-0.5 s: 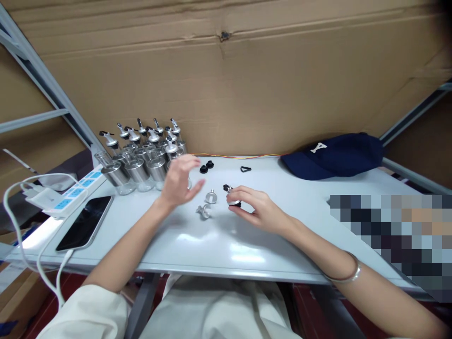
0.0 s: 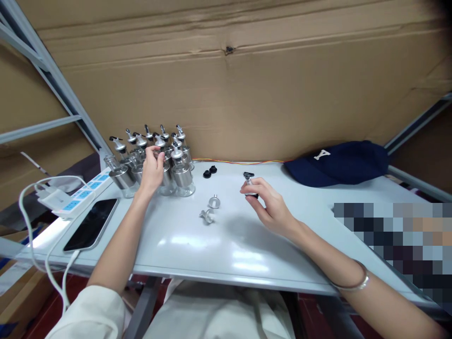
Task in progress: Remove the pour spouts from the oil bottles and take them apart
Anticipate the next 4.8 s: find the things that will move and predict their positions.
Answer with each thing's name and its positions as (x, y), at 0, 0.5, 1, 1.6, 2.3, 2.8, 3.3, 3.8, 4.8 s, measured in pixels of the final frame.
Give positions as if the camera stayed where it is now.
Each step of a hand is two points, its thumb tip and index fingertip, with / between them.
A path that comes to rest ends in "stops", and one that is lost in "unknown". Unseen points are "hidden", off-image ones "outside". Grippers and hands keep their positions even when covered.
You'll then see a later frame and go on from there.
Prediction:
assembled silver and black pour spout: (250, 186) (269, 175) (268, 177) (262, 175) (257, 181) (257, 183) (254, 182) (254, 187) (258, 190)
glass oil bottle with steel sleeve: (163, 175) (180, 170) (244, 214) (246, 214) (242, 218) (244, 218) (243, 219) (244, 219) (248, 221)
left hand: (164, 152)/(160, 150) (150, 124)/(151, 128) (249, 191)/(251, 187) (261, 203)/(249, 178) (258, 206)/(254, 183) (251, 207)/(250, 182) (253, 209)/(246, 184) (254, 207)/(245, 189) (257, 214)/(247, 191)
right hand: (249, 197)/(242, 195) (265, 185)/(259, 182) (263, 186)/(259, 183) (251, 203)/(260, 170) (251, 202)/(257, 181) (257, 198)/(255, 186) (254, 202)/(252, 183) (257, 201)/(251, 194) (256, 204)/(255, 197)

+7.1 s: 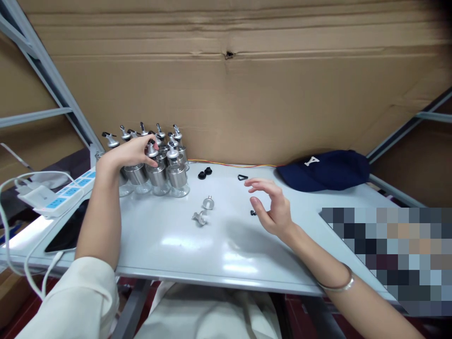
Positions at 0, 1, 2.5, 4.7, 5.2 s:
silver pour spout body: (208, 202) (215, 201) (226, 191) (221, 195) (221, 195)
small black spout tip: (252, 213) (252, 213) (241, 196) (234, 199) (234, 199)
left hand: (158, 165)/(156, 151) (220, 205)/(219, 206) (239, 200)/(241, 196) (239, 203)/(235, 199) (239, 204)/(235, 200)

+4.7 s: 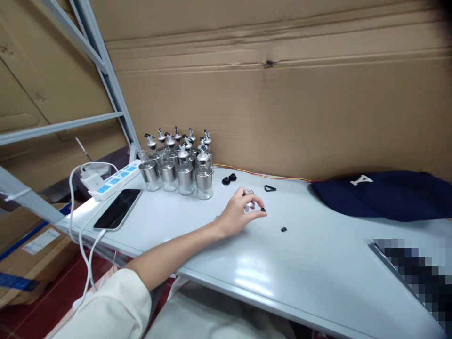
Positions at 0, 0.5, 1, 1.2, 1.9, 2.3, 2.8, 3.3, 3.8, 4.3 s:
silver pour spout body: (249, 202) (249, 203) (248, 202) (248, 202) (256, 204) (259, 208) (259, 207) (258, 207) (255, 208) (254, 208)
small black spout tip: (263, 209) (263, 210) (262, 208) (262, 208) (267, 196) (265, 198) (265, 200) stops
left hand: (267, 215)/(262, 210) (267, 215)/(263, 210) (266, 214)/(264, 208) (266, 213)/(263, 208) (260, 199)/(258, 196) (269, 205)/(257, 199) (268, 206)/(259, 197) (265, 203)/(258, 198) (266, 204)/(258, 206) (266, 204)/(257, 205)

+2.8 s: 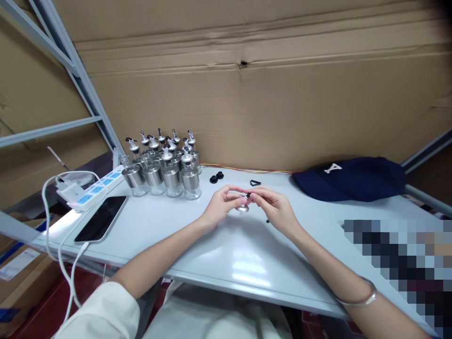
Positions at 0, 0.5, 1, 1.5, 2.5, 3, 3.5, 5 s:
small black spout tip: (249, 195) (248, 194) (247, 197) (247, 197) (250, 199) (250, 197) hidden (260, 212)
black ribbed stopper: (213, 179) (213, 179) (213, 179) (213, 179) (213, 179) (213, 179) (213, 179) (229, 194)
left hand: (251, 200)/(244, 193) (248, 198)/(242, 194) (249, 198)/(242, 201) (249, 199)/(242, 201) (250, 203)/(244, 203) (249, 203)/(244, 200) (252, 209)/(244, 199) (226, 192)/(228, 191)
right hand: (251, 194)/(243, 194) (251, 196)/(242, 193) (253, 199)/(245, 198) (252, 200)/(243, 198) (255, 201)/(248, 203) (253, 201)/(248, 204) (253, 204)/(239, 196) (247, 209)/(252, 210)

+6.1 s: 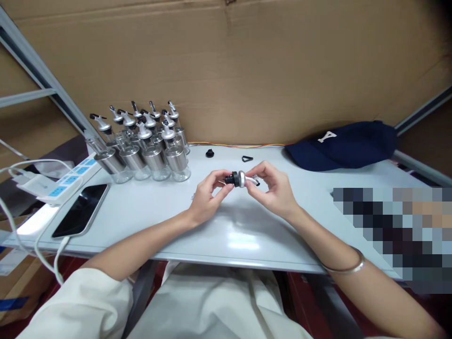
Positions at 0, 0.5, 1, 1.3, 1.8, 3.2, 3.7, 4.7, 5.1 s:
silver pour spout body: (244, 179) (239, 182) (238, 180) (238, 178) (236, 177) (232, 192) (231, 186) (231, 177) (231, 178)
black ribbed stopper: (233, 179) (229, 181) (231, 181) (234, 180) (234, 183) (232, 196) (231, 191) (232, 185) (233, 186)
left hand: (232, 186)/(230, 175) (227, 187)/(229, 179) (232, 186)/(231, 178) (228, 186)/(234, 179) (233, 188)/(229, 180) (229, 206)/(224, 197) (231, 197)/(226, 190) (234, 193)/(230, 178) (232, 194)/(236, 179)
right hand: (246, 182)/(250, 180) (241, 186)/(244, 187) (242, 178)/(240, 180) (234, 186)/(237, 176) (235, 188)/(235, 179) (235, 206)/(237, 196) (234, 197)/(236, 190) (237, 190)/(238, 181) (239, 193)/(237, 181)

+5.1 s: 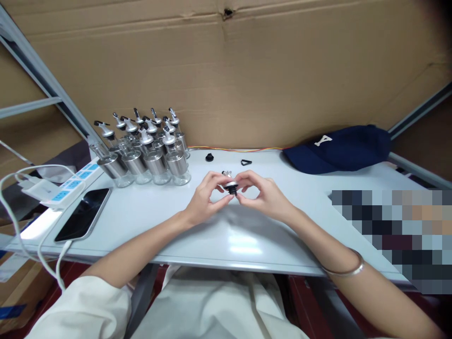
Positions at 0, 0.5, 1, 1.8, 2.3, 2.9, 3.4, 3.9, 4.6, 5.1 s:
silver pour spout body: (230, 182) (230, 183) (229, 183) (228, 185) (230, 188) (230, 189) (231, 189) (232, 189) (232, 190) (233, 194)
small black spout tip: hidden (227, 172) (225, 175) (228, 175) (229, 176) (230, 177) (231, 176) (233, 176) (233, 178) (237, 182)
black ribbed stopper: (232, 189) (230, 192) (230, 194) (226, 192) (225, 193) (227, 195) stops
black spout lever: (246, 163) (246, 163) (244, 164) (237, 174) (235, 177) (237, 179) (237, 178) (238, 178) (238, 181) (241, 185)
left hand: (231, 197)/(235, 182) (232, 198)/(239, 182) (234, 200)/(239, 187) (233, 198)/(233, 185) (231, 200)/(227, 170) (233, 202)/(232, 174) (234, 203)/(233, 172) (236, 204)/(235, 173) (233, 201)/(235, 177) (234, 205)/(238, 180)
right hand: (238, 196)/(236, 184) (236, 192)/(237, 189) (250, 168)/(243, 170) (241, 178)/(239, 178) (239, 179)/(237, 178) (240, 179)/(238, 181) (240, 180)/(238, 180) (242, 181)/(239, 180) (241, 183)/(236, 183) (243, 188)/(235, 192)

